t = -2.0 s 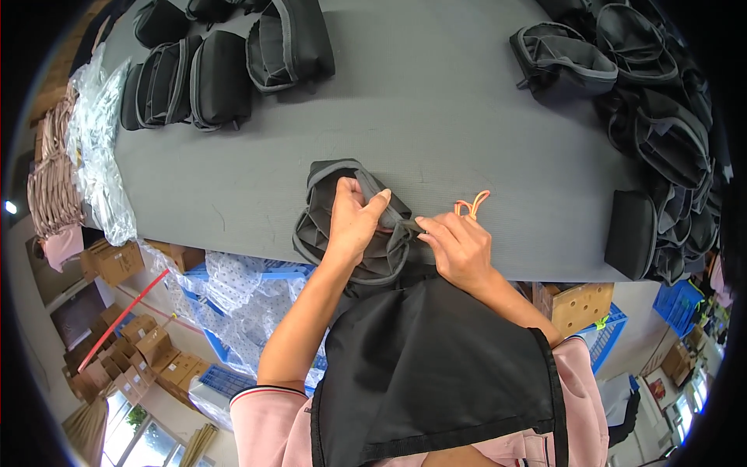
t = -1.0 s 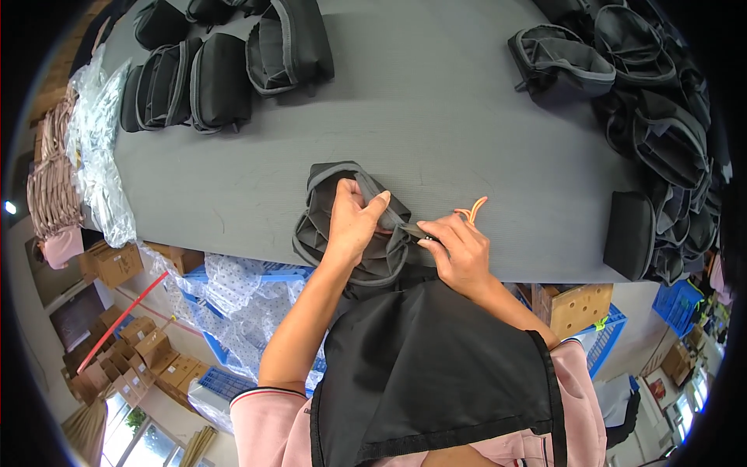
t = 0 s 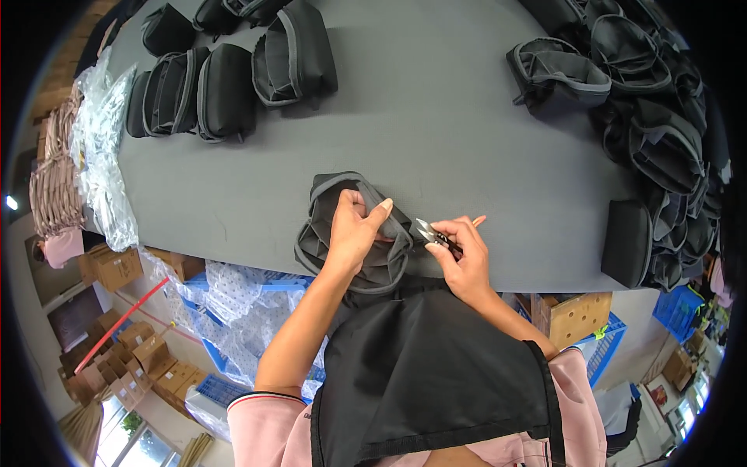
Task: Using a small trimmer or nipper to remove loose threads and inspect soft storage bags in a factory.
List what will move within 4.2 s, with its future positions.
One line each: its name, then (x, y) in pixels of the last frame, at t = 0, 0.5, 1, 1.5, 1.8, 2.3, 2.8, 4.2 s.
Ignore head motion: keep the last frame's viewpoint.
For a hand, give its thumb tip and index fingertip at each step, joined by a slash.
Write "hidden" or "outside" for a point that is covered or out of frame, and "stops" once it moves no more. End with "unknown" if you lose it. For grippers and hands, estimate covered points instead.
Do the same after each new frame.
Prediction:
black storage bag with gray trim: (350, 233) (339, 221) (344, 229) (348, 229) (347, 230) (349, 228) (350, 241) (363, 252)
black thread snips with orange cord: (438, 237) (416, 215) (417, 195) (429, 197) (424, 224) (417, 219) (400, 195) (411, 244)
left hand: (388, 200)/(374, 202) (386, 224)/(373, 215) (380, 214)/(367, 220) (382, 212)/(373, 216) (382, 211)/(373, 213) (383, 210)/(374, 212) (392, 222)/(379, 224) (367, 227)/(370, 214)
right hand: (427, 243)/(431, 229) (399, 220)/(405, 213) (396, 214)/(396, 204) (407, 212)/(407, 204) (425, 228)/(423, 213) (421, 222)/(411, 214) (384, 207)/(397, 192) (417, 248)/(411, 233)

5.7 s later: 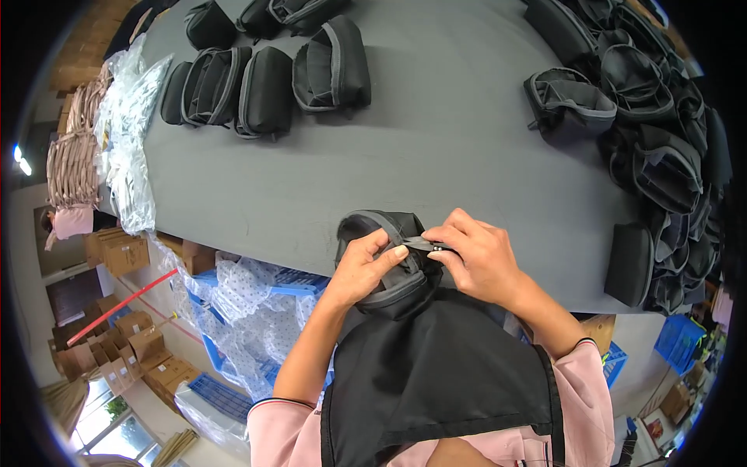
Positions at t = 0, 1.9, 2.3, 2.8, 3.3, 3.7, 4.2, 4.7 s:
black storage bag with gray trim: (389, 263) (384, 247) (261, 32) (292, 13) stops
black storage bag with gray trim: (570, 103) (570, 103) (570, 103) (552, 108) (422, 211) (405, 183) (401, 194) (404, 194)
black thread snips with orange cord: (433, 246) (437, 268) (545, 185) (577, 148) (427, 301) (471, 209) (487, 221) (481, 229)
left hand: (404, 249)/(409, 240) (376, 224)/(377, 215) (254, 86)/(249, 40) (450, 163)/(479, 131) (437, 210)/(436, 206) (441, 237)/(436, 207) (445, 212)/(434, 210) (449, 221)/(437, 208)
right hand: (435, 254)/(434, 237) (437, 261)/(435, 243) (531, 170)/(522, 170) (568, 138)/(577, 149) (424, 292)/(417, 283) (452, 211)/(459, 215) (472, 222)/(479, 210) (476, 234)/(482, 215)

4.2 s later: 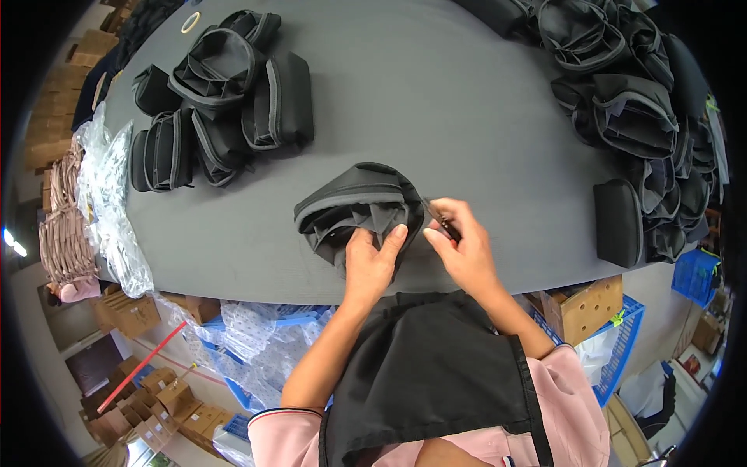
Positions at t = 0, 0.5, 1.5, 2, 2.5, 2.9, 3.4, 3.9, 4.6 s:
black storage bag with gray trim: (358, 216) (361, 214) (363, 215) (364, 214) (365, 215) (366, 214) (369, 209) (368, 212) (379, 260)
black thread snips with orange cord: (445, 224) (438, 234) (435, 235) (437, 236) (441, 235) (452, 226) (436, 250) (444, 235) (435, 250)
left hand: (400, 225)/(393, 223) (407, 232)/(395, 221) (412, 232)/(402, 220) (410, 230)/(399, 219) (399, 225)/(400, 216) (400, 224)/(401, 225) (414, 215)/(409, 223) (405, 220)/(404, 226) (402, 311)/(408, 300)
right hand: (429, 228)/(434, 215) (435, 240)/(436, 220) (441, 242)/(436, 224) (439, 242)/(437, 224) (443, 240)/(442, 220) (448, 231)/(447, 214) (435, 259)/(439, 241) (427, 244)/(429, 223) (419, 265)/(419, 256)

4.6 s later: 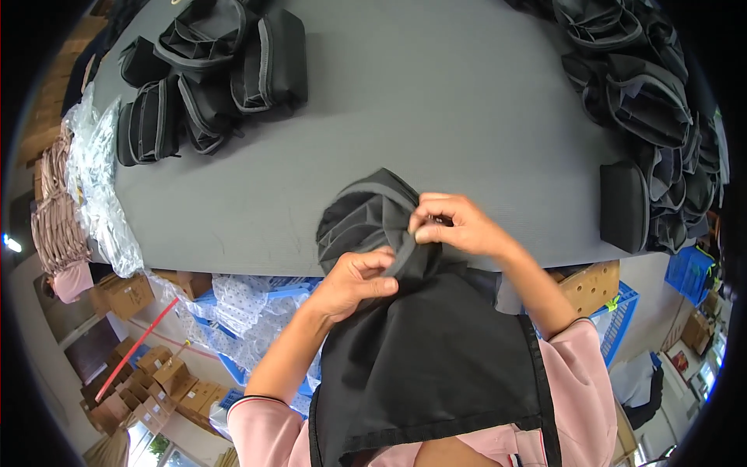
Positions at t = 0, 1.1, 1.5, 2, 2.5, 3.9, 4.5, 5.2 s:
black storage bag with gray trim: (376, 229) (373, 232) (373, 232) (373, 229) (374, 232) (375, 233) (369, 209) (364, 217)
black thread snips with orange cord: (437, 219) (452, 240) (439, 239) (441, 238) (439, 248) (443, 239) (424, 229) (433, 181)
left hand: (401, 284)/(407, 273) (395, 248)/(404, 240) (395, 249)/(402, 239) (397, 247)/(407, 235) (400, 249)/(407, 243) (406, 253)/(408, 265) (325, 167)/(352, 160) (403, 190)/(400, 192)
right hand: (420, 234)/(419, 225) (447, 243)/(446, 231) (431, 249)/(434, 230) (437, 247)/(443, 231) (442, 250)/(442, 237) (450, 249)/(442, 231) (405, 230)/(424, 201) (415, 184)/(417, 179)

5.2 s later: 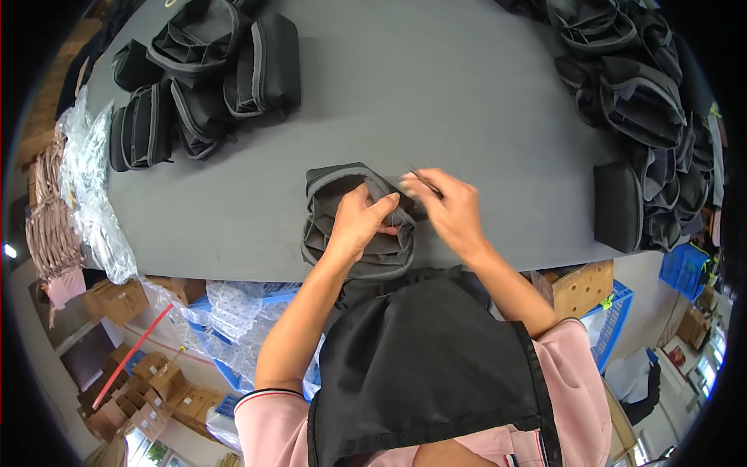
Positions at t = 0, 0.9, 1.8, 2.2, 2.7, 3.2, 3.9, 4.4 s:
black storage bag with gray trim: (358, 222) (359, 222) (350, 208) (350, 206) (350, 210) (352, 209) (349, 214) (336, 224)
black thread snips with orange cord: (428, 184) (430, 213) (421, 177) (430, 204) (423, 204) (421, 203) (404, 177) (377, 191)
left hand: (398, 194)/(394, 196) (399, 191)/(394, 197) (391, 201)/(377, 202) (390, 190)/(377, 192) (392, 194)/(380, 194) (393, 195)/(381, 194) (388, 199)/(373, 197) (377, 216)/(360, 217)
right hand: (410, 188)/(412, 182) (430, 219)/(430, 206) (401, 191)/(404, 188) (431, 211)/(430, 195) (432, 210)/(423, 199) (435, 214)/(422, 203) (386, 185)/(402, 176) (368, 197)/(376, 189)

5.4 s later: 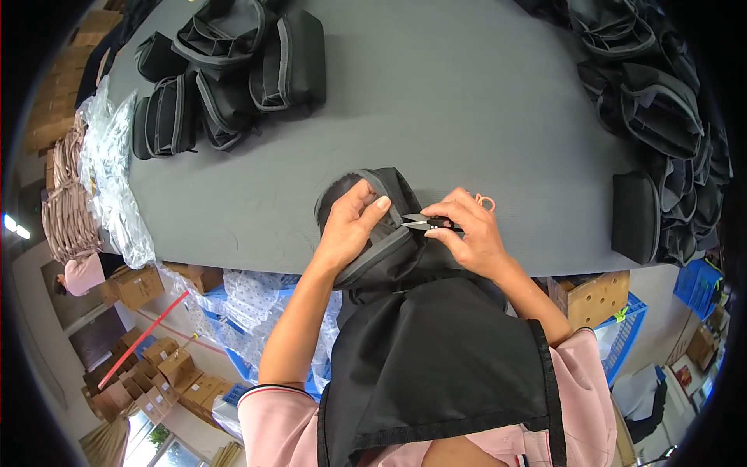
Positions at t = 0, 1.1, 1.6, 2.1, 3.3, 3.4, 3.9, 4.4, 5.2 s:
black storage bag with gray trim: (372, 229) (374, 241) (371, 244) (388, 232) (389, 231) (389, 231) (388, 230) (384, 229) (381, 231)
black thread snips with orange cord: (433, 222) (421, 209) (421, 214) (444, 196) (448, 206) (447, 202) (445, 188) (467, 204) (462, 213)
left hand: (386, 197)/(391, 190) (395, 223)/(400, 212) (402, 242)/(402, 236) (437, 215)/(423, 204) (441, 209)/(418, 203) (442, 210)/(419, 204) (425, 203)/(421, 209) (429, 218)/(414, 213) (422, 216)/(414, 206)
right hand: (431, 230)/(432, 212) (422, 216)/(418, 199) (436, 214)/(426, 207) (428, 201)/(445, 197) (454, 211)/(451, 195) (452, 207)/(449, 192) (428, 188)/(438, 194) (447, 202)/(445, 208) (443, 217)/(444, 216)

